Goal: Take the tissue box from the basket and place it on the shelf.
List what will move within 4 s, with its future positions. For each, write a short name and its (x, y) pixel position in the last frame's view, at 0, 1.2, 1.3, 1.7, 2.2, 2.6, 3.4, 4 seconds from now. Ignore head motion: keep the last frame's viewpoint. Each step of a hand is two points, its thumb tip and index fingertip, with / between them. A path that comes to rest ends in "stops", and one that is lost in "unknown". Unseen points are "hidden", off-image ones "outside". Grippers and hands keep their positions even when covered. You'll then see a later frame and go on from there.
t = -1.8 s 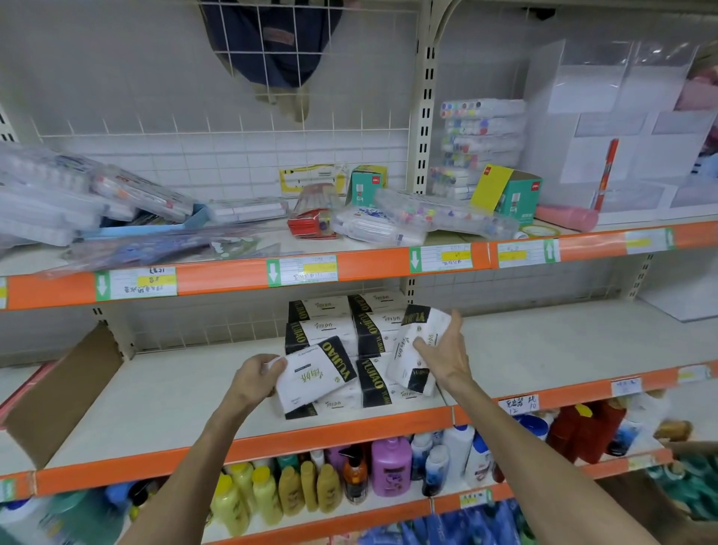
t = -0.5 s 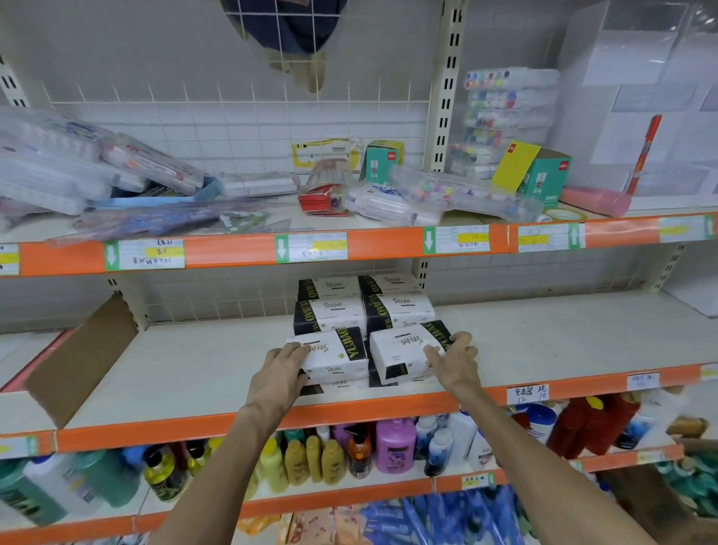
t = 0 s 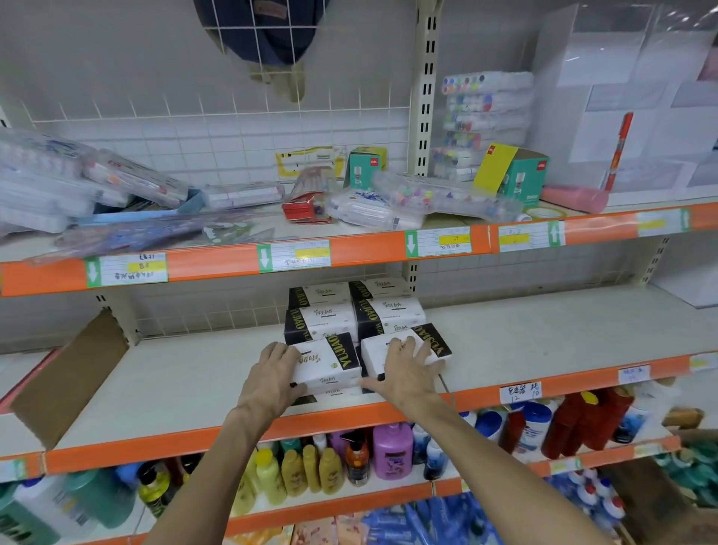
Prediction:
black and white tissue pack: (325, 363) (314, 371) (315, 374) (320, 378) (322, 355) stops
left hand: (306, 384)/(299, 355) (302, 382)/(308, 371) (314, 380)/(311, 360) (318, 414)/(300, 355) (315, 382)/(295, 363) (317, 368)/(302, 347) (304, 437)/(306, 399) (272, 539)/(271, 501)
right hand: (362, 380)/(396, 344) (425, 393)/(403, 349) (439, 387)/(401, 345) (431, 373)/(394, 343) (425, 365)/(386, 335) (420, 359)/(383, 331) (400, 396)/(398, 358) (367, 492)/(363, 454)

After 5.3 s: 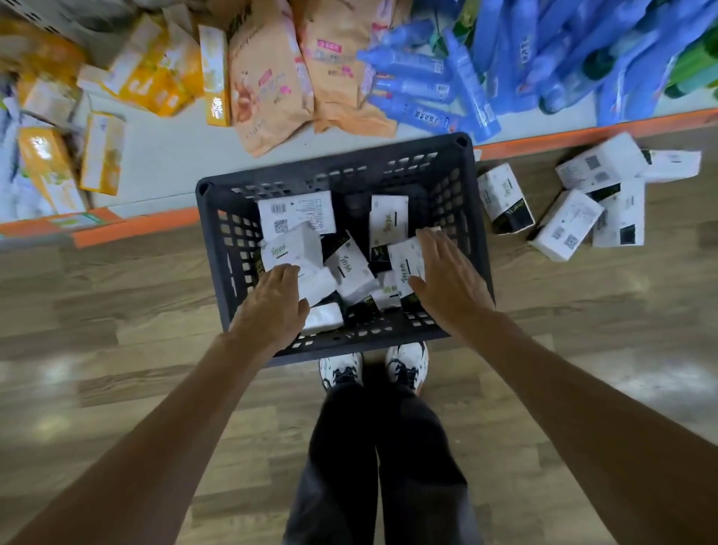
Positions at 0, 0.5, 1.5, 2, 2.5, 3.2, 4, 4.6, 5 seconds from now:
black and white tissue pack: (292, 247) (292, 247) (296, 245) (300, 248) (347, 212) hidden hidden hidden hidden
black and white tissue pack: (407, 265) (407, 265) (408, 260) (398, 258) (420, 223) hidden hidden hidden hidden
left hand: (302, 293)/(295, 265) (296, 287)/(283, 253) (327, 271)/(287, 229) (305, 256)/(290, 229) (337, 218)/(327, 165) unknown
right hand: (410, 274)/(423, 226) (379, 271)/(389, 228) (408, 273)/(428, 246) (411, 269)/(417, 239) (448, 244)/(459, 192) unknown

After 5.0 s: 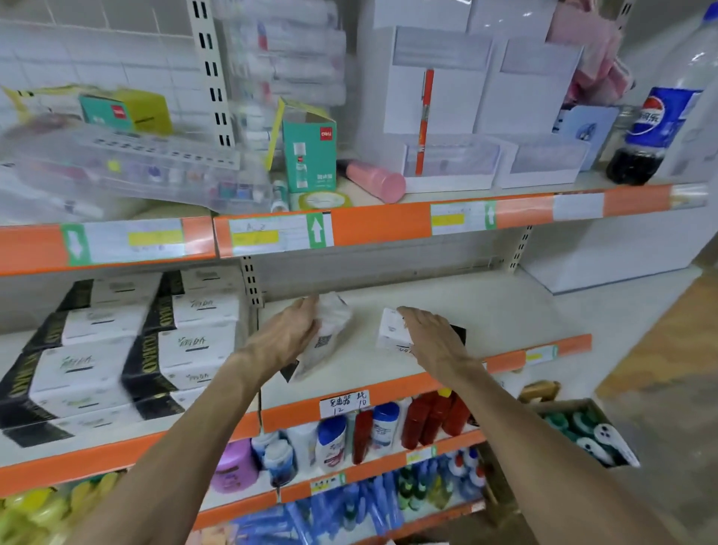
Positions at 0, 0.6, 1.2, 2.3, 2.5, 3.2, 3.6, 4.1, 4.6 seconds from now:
black and white tissue pack: (415, 334) (408, 330) (410, 331) (411, 321) (413, 319) (422, 327) (421, 318) (407, 322) (381, 324)
left hand: (314, 320)/(314, 296) (350, 367)/(353, 330) (331, 359)/(332, 334) (313, 357)/(305, 326) (299, 359)/(305, 325) (302, 362)/(303, 327) (304, 364)/(304, 327) (310, 363)/(301, 330) (305, 349)/(301, 327)
right hand: (417, 345)/(400, 304) (410, 348)/(391, 310) (392, 349)/(393, 336) (374, 341)/(401, 317) (382, 349)/(404, 321) (449, 333)/(448, 329) (395, 335)/(427, 315) (420, 342)/(405, 319) (392, 336)/(371, 310)

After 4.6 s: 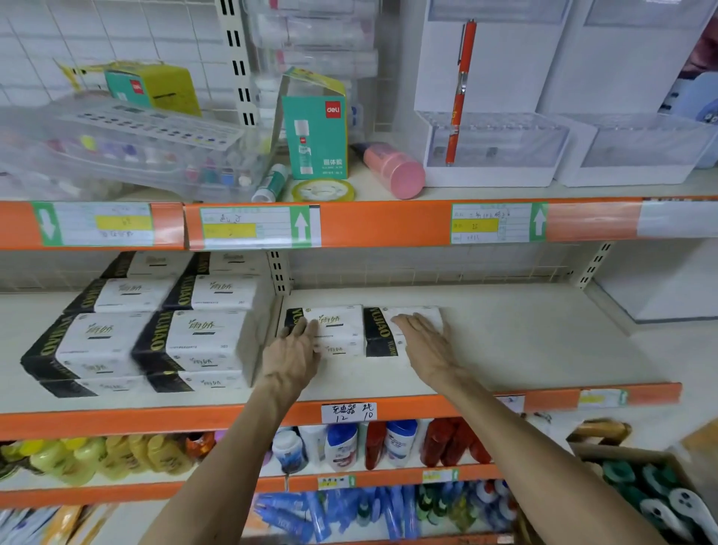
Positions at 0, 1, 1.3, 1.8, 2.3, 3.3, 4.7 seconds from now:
black and white tissue pack: (323, 330) (322, 303) (320, 290) stops
black and white tissue pack: (404, 330) (394, 302) (388, 290) stops
left hand: (315, 347)/(315, 322) (304, 330)/(311, 293) (303, 318)/(310, 282) (310, 334)/(303, 285) (320, 363)/(308, 312) outside outside
right hand: (414, 346)/(394, 313) (404, 339)/(385, 293) (399, 326)/(379, 281) (390, 324)/(393, 284) (391, 375)/(396, 329) outside outside

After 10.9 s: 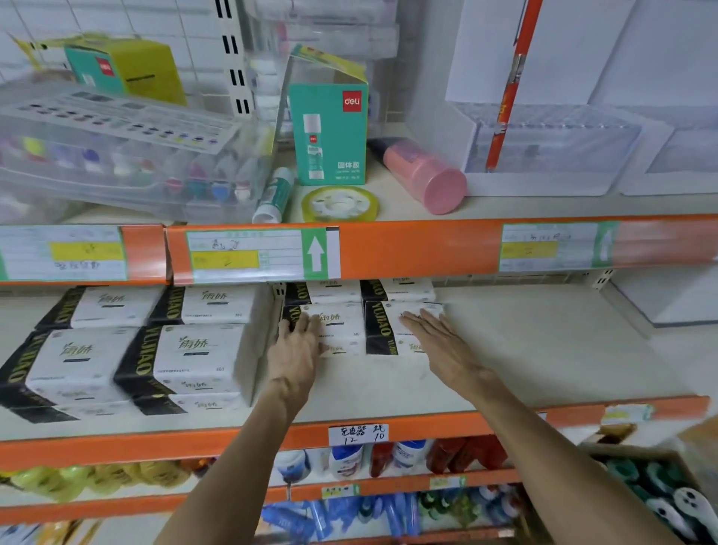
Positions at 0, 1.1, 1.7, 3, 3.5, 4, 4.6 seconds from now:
left hand: (319, 341)/(314, 313) (313, 392)/(306, 342) outside/(98, 484) outside outside outside outside
right hand: (449, 347)/(405, 307) (386, 369)/(388, 324) (198, 485)/(212, 429) outside outside outside outside

